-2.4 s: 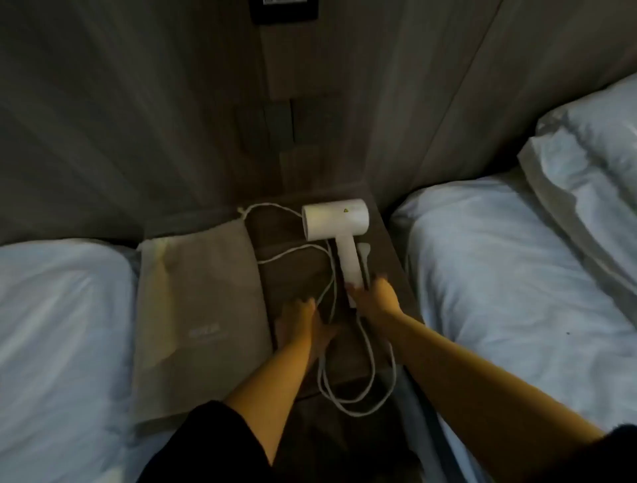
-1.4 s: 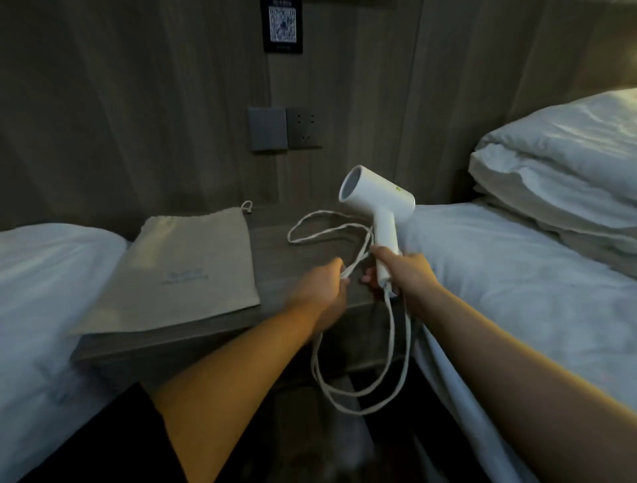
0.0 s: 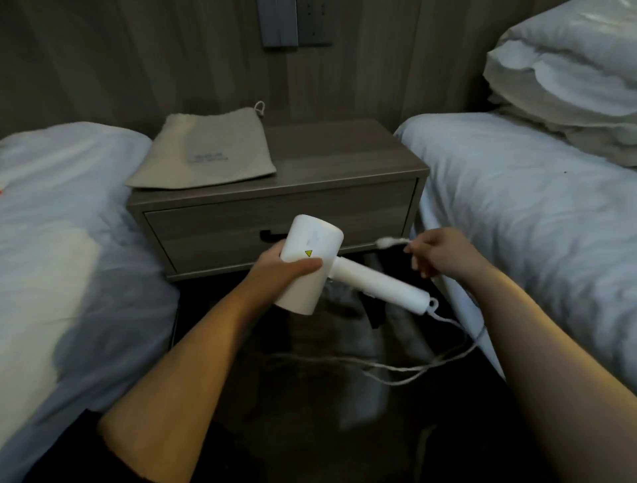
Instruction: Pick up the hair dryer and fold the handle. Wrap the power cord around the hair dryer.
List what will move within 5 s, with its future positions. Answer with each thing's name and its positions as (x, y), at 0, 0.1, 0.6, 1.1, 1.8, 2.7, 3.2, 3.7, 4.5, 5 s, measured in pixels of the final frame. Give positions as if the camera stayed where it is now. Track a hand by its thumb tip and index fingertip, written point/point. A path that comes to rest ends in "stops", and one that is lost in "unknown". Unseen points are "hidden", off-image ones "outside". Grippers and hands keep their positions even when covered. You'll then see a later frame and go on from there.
white folding hair dryer with cord: (326, 269) (324, 266) (312, 245) (301, 230) (310, 229) (357, 277) (342, 257) (341, 219) (326, 221) (354, 255)
left hand: (319, 257)/(313, 241) (317, 257)/(310, 238) (303, 231)/(296, 225) (293, 215)/(284, 212) (297, 211)/(286, 216) (336, 309)/(343, 252) (326, 286)/(330, 253) (321, 235)/(327, 232) (328, 238)/(310, 227) (347, 291)/(339, 245)
right hand: (416, 246)/(408, 258) (422, 242)/(410, 231) (359, 244)/(374, 269) (354, 231)/(374, 261) (348, 225)/(346, 255) (371, 250)/(383, 256) (426, 211)/(414, 199) (376, 232)/(371, 246) (365, 269)/(357, 276) (371, 262)/(364, 248)

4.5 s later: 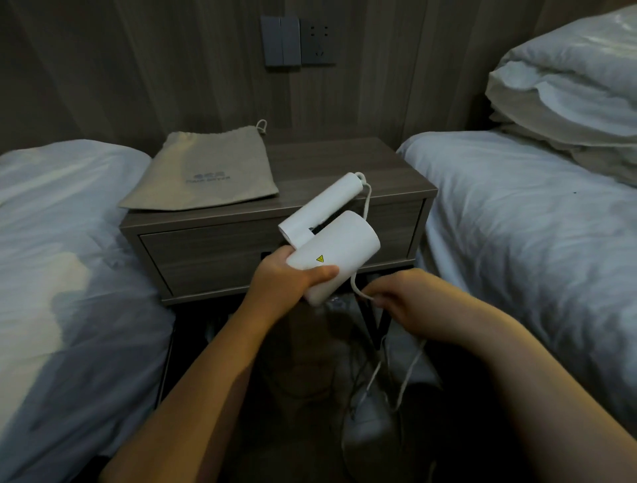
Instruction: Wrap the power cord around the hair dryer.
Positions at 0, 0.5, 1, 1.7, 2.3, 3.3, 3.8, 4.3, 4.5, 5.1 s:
white folding hair dryer with cord: (330, 244) (361, 281) (363, 318) (361, 345) (363, 260) (335, 245) (351, 263) (344, 253) (324, 251) (365, 330)
left hand: (333, 264)/(314, 251) (354, 322)/(345, 270) (340, 349)/(351, 294) (327, 368)/(350, 326) (338, 300)/(348, 265) (336, 283)/(304, 236) (338, 296)/(327, 241) (316, 288)/(315, 232) (293, 288)/(291, 233) (331, 361)/(353, 306)
right hand: (373, 297)/(364, 304) (380, 290)/(372, 275) (384, 285)/(387, 293) (388, 287)/(398, 289) (357, 281)/(367, 278) (356, 308)/(377, 332) (400, 321)/(383, 334) (403, 293)/(402, 305) (400, 288)/(417, 298) (386, 255)/(408, 257)

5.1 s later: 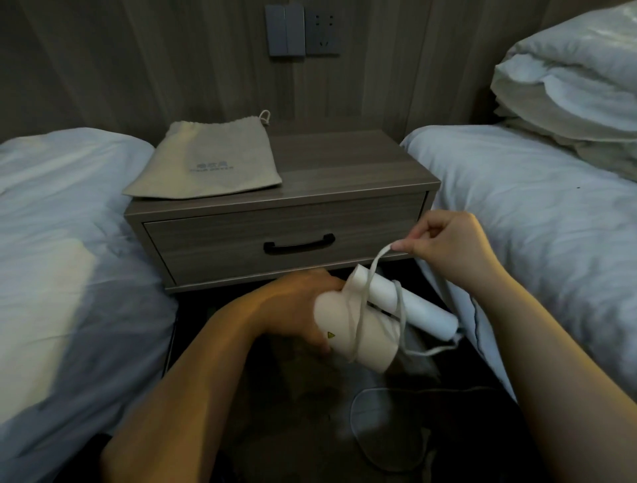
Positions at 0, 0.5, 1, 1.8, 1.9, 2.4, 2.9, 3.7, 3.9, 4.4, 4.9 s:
white folding hair dryer with cord: (366, 319) (371, 263) (359, 240) (363, 247) (362, 248) (355, 251) (321, 234) (363, 289) (369, 296) (378, 304) (378, 324)
left hand: (333, 348)/(355, 296) (342, 300)/(354, 266) (366, 270)/(343, 241) (370, 272)/(325, 205) (367, 270)/(322, 204) (365, 278)/(319, 207) (332, 259)/(285, 180) (353, 329)/(371, 242) (357, 334)/(379, 248) (369, 341)/(394, 263) (366, 357)/(393, 278)
right hand: (388, 245)/(411, 247) (384, 268)/(380, 263) (378, 237)/(362, 255) (375, 240)/(368, 263) (373, 241)/(364, 264) (364, 247)/(358, 277) (372, 270)/(366, 293) (389, 272)/(399, 274) (409, 257)/(400, 254) (385, 257)/(394, 256) (382, 271)/(407, 269)

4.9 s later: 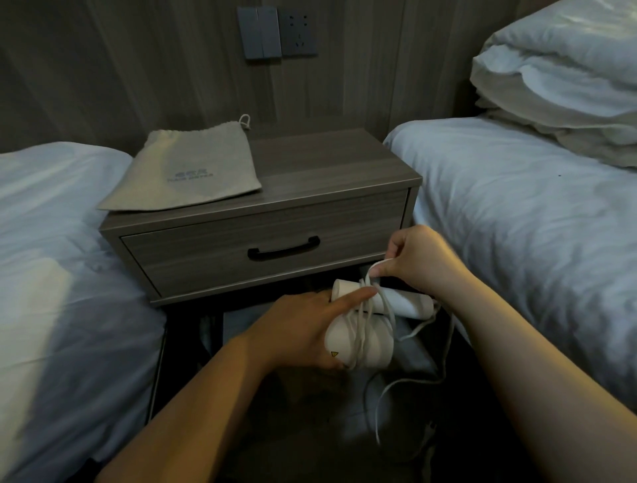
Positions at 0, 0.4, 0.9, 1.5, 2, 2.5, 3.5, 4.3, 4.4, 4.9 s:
white folding hair dryer with cord: (363, 327) (364, 323) (344, 258) (330, 255) (324, 246) (324, 244) (351, 292) (364, 314) (362, 324) (356, 335)
left hand: (353, 360)/(376, 279) (354, 357)/(367, 258) (340, 278)/(316, 221) (329, 259)/(291, 217) (327, 257)/(283, 205) (337, 263)/(285, 198) (348, 322)/(357, 244) (356, 346)/(370, 261) (353, 349)/(368, 262) (346, 356)/(368, 273)
right hand: (366, 272)/(391, 269) (404, 261)/(394, 253) (371, 264)/(366, 265) (348, 258)/(351, 279) (383, 258)/(382, 275) (360, 276)/(370, 296) (372, 265)/(397, 255) (375, 252)/(385, 253) (374, 264)/(381, 265) (390, 261)/(389, 261)

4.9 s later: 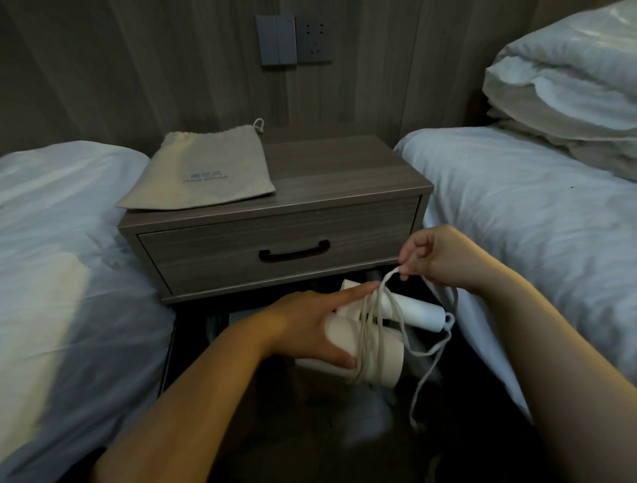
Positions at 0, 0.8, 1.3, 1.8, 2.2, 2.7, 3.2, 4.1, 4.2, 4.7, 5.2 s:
white folding hair dryer with cord: (366, 339) (354, 255) (348, 254) (354, 250) (352, 248) (321, 230) (330, 237) (339, 268) (347, 274) (364, 289) (368, 298)
left hand: (356, 360)/(380, 278) (345, 262)/(317, 216) (345, 260)/(306, 214) (369, 301)/(312, 211) (364, 292)/(326, 212) (332, 274)/(293, 196) (340, 280)/(305, 203) (328, 302)/(337, 229) (331, 308)/(345, 235) (345, 324)/(366, 252) (348, 331)/(374, 270)
right hand: (401, 267)/(400, 267) (392, 236)/(361, 240) (365, 252)/(342, 256) (364, 245)/(355, 259) (356, 243)/(362, 267) (383, 263)/(379, 277) (366, 266)/(375, 284) (405, 245)/(377, 251) (401, 239)/(387, 247) (409, 232)/(401, 240) (390, 236)/(408, 242)

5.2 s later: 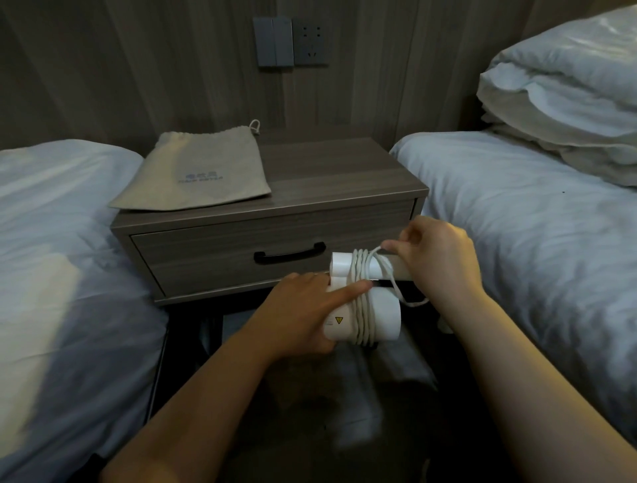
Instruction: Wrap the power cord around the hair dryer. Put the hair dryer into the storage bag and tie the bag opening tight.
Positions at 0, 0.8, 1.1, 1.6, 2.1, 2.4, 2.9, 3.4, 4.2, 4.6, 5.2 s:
white folding hair dryer with cord: (363, 301) (363, 303) (364, 305) (361, 305) (351, 288) (340, 263) (324, 239) (332, 243) (362, 236) (350, 175) (319, 131)
left hand: (343, 334)/(370, 272) (341, 338)/(364, 273) (344, 344)/(363, 270) (341, 343)/(357, 266) (343, 330)/(343, 252) (336, 305)/(328, 235) (319, 263)/(313, 219) (341, 286)/(315, 210) (357, 289)/(357, 193) (345, 225)/(311, 114) (255, 139)/(247, 142)
right hand: (385, 239)/(403, 245) (404, 233)/(388, 219) (397, 240)/(383, 222) (388, 242)/(377, 222) (407, 261)/(380, 257) (404, 263)/(389, 242) (370, 266)/(362, 270) (373, 237)/(354, 262) (383, 218)/(370, 226) (378, 149)/(364, 176) (334, 114)/(328, 134)

